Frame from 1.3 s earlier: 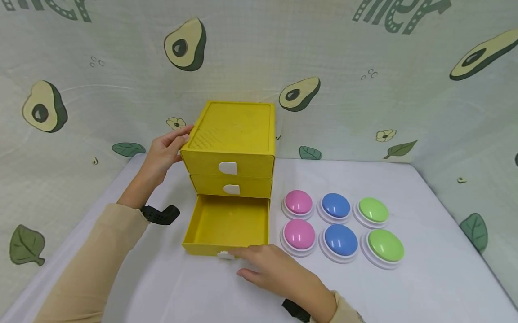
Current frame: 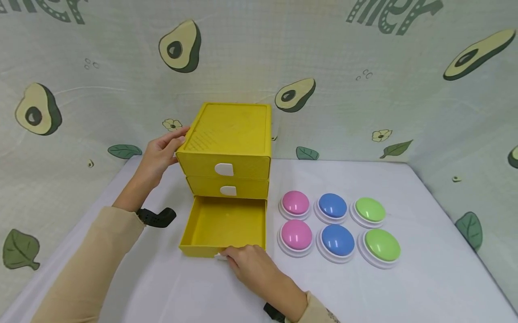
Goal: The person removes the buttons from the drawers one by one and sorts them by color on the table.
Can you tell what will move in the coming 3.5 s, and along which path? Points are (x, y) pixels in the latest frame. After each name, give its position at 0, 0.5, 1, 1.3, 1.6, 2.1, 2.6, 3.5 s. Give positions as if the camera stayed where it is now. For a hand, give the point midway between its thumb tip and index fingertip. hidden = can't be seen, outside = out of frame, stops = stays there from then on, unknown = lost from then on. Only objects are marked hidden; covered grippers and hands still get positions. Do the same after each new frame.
yellow plastic drawer with white handle: (225, 231) (225, 230) (226, 225) (226, 223) (226, 222) (227, 221) (228, 217) (229, 206)
right hand: (223, 262) (222, 259) (222, 250) (223, 246) (223, 245) (224, 241) (225, 233) (230, 210)

